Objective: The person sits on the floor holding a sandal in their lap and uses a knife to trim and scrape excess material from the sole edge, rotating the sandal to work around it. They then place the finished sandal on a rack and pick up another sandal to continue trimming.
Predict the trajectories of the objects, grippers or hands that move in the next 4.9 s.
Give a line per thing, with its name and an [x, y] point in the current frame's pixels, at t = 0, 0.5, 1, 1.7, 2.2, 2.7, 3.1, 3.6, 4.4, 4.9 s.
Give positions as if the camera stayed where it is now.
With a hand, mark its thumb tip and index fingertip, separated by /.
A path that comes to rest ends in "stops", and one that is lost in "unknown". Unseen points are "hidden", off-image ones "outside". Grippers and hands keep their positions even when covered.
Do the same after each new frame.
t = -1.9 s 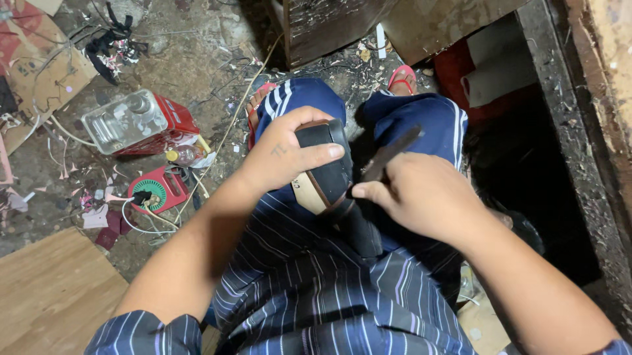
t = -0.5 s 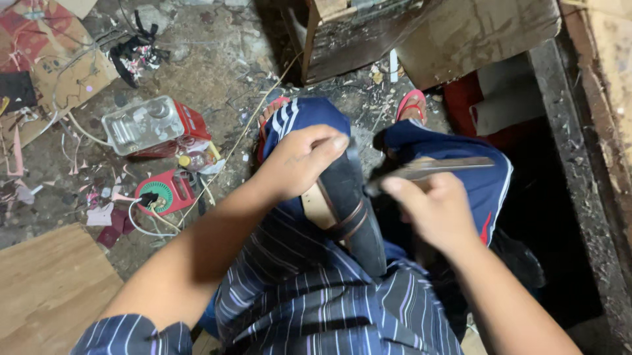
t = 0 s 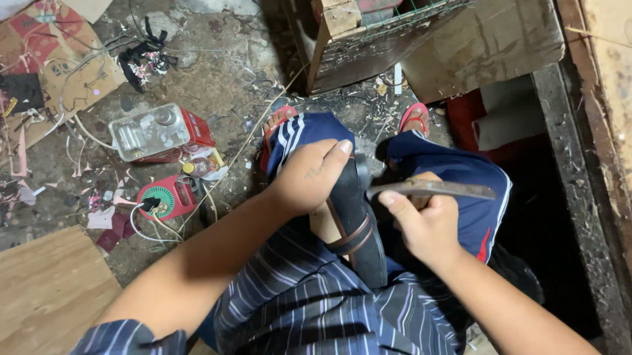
black shoe with brown strap on a wooden last: [351, 219] [361, 217] [366, 217] [371, 234] [341, 243] [323, 162] [323, 141] [326, 144] [332, 183] [328, 211]
metal cobbler's hammer: [431, 189] [449, 171] [464, 183] [482, 248] [452, 252] [421, 222] [408, 220] [399, 187] [379, 250] [406, 240]
left hand: [347, 145]/[339, 167] [358, 151]/[349, 166] [377, 186]/[370, 172] [374, 268]/[375, 217] [347, 284]/[340, 224] [327, 186]/[310, 144] [329, 181]/[293, 131] [331, 186]/[290, 131] [307, 169]/[306, 136] [306, 131]/[326, 144]
right hand: [385, 195]/[402, 194] [406, 180]/[417, 181] [416, 196]/[425, 200] [422, 251]/[445, 259] [390, 256]/[421, 263] [376, 234]/[394, 240] [361, 219]/[386, 230] [360, 191]/[379, 201] [351, 264]/[376, 232] [365, 242]/[380, 238]

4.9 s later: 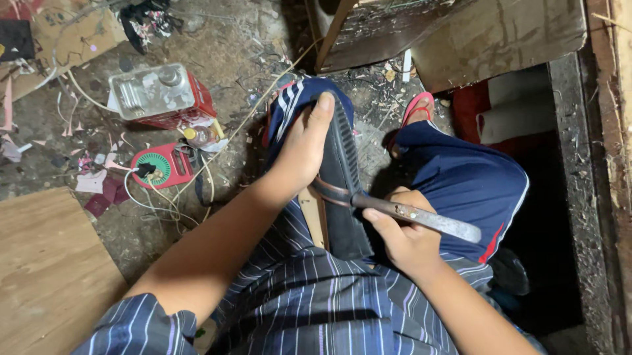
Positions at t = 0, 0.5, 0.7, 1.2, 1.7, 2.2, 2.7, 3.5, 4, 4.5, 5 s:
black shoe with brown strap on a wooden last: [339, 182] [346, 180] [346, 186] [351, 191] [350, 184] [355, 181] [351, 186] [390, 165] [372, 175] [326, 167] [334, 128]
metal cobbler's hammer: [415, 216] [414, 177] [433, 185] [456, 177] [442, 172] [478, 117] [443, 98] [517, 235] [488, 232] [428, 230] [433, 228]
left hand: [325, 97]/[342, 115] [350, 97]/[345, 107] [350, 98]/[352, 111] [364, 105]/[359, 114] [349, 89]/[356, 109] [359, 95]/[362, 115] [366, 101]/[368, 118] [400, 200]/[420, 128] [392, 221]/[365, 122] [314, 163]/[345, 168] [354, 154]/[341, 126]
right hand: [373, 217]/[388, 214] [365, 197]/[386, 192] [383, 202]/[402, 197] [390, 178]/[408, 180] [394, 175]/[410, 178] [402, 138]/[418, 142] [396, 116]/[411, 127] [446, 218]/[471, 221] [416, 222]/[442, 221] [373, 237]/[388, 234] [375, 228]/[396, 231]

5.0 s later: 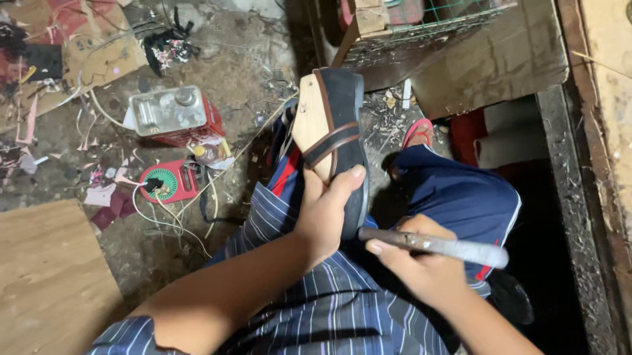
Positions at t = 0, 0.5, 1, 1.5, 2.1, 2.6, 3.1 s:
black shoe with brown strap on a wooden last: [338, 148] [337, 158] [410, 166] [407, 196] [399, 194] stops
metal cobbler's hammer: [431, 245] [423, 204] [497, 253] [527, 261] [490, 207] [503, 227] [469, 161]
left hand: [356, 172]/[344, 147] [350, 187]/[348, 158] [360, 134]/[362, 104] [398, 149]/[373, 138] [393, 143]/[368, 133] stops
right hand: [374, 243]/[395, 247] [378, 211]/[396, 215] [440, 258]/[475, 224] [482, 256]/[491, 249] [434, 215]/[452, 218] [448, 232]/[466, 237] [424, 188]/[435, 187]

